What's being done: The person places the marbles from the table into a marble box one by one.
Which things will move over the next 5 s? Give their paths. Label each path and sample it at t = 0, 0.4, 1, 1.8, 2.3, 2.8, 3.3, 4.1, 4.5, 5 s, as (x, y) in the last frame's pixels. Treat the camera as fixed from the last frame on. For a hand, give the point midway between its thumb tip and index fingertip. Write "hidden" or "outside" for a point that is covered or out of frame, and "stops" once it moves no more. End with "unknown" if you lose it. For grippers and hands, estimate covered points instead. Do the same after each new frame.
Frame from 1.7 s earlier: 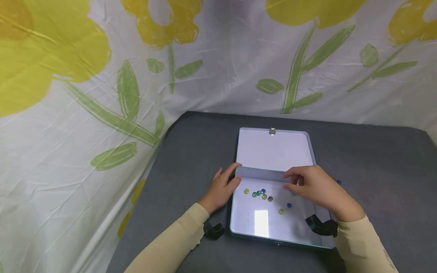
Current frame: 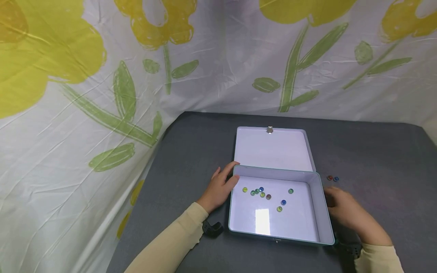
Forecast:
blue glass marble: hidden hidden hidden (304, 172) (278, 176) (261, 183) (252, 192) hidden hidden (257, 198)
right hand: (316, 198) (313, 200) (320, 197) (300, 175) (275, 178) (258, 186) (250, 193) (248, 202) (246, 199) (260, 183)

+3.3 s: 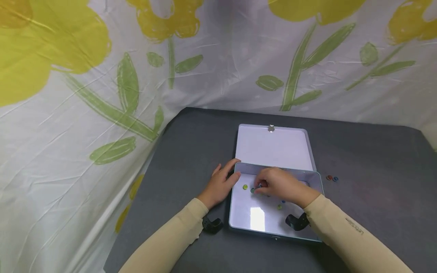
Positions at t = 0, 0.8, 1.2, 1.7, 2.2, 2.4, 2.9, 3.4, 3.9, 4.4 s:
right hand: (251, 190) (248, 200) (247, 197) (261, 181) (297, 166) (308, 166) (323, 175) (324, 179) (322, 178) (319, 174)

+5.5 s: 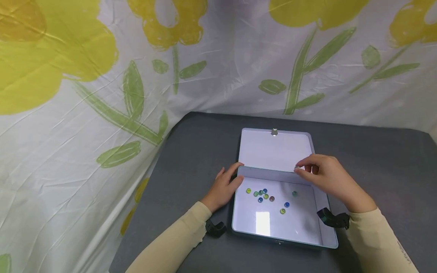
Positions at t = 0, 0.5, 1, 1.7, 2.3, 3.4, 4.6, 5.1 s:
red glass marble: (296, 168) (276, 172) (267, 181) (263, 194) hidden (266, 197) stops
right hand: (292, 171) (272, 175) (263, 184) (260, 196) (261, 198) (262, 188) (316, 170) (331, 176)

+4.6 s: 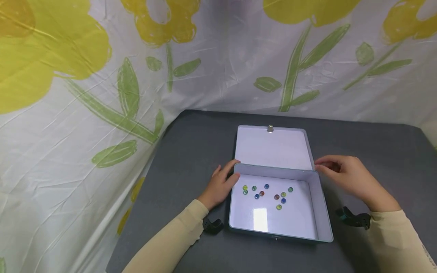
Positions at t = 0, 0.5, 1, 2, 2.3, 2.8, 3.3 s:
blue glass marble: hidden hidden (334, 178) (331, 172) (319, 166) (285, 166) hidden
right hand: (311, 167) (326, 172) (330, 180) (325, 173) (314, 169) (281, 170) unknown

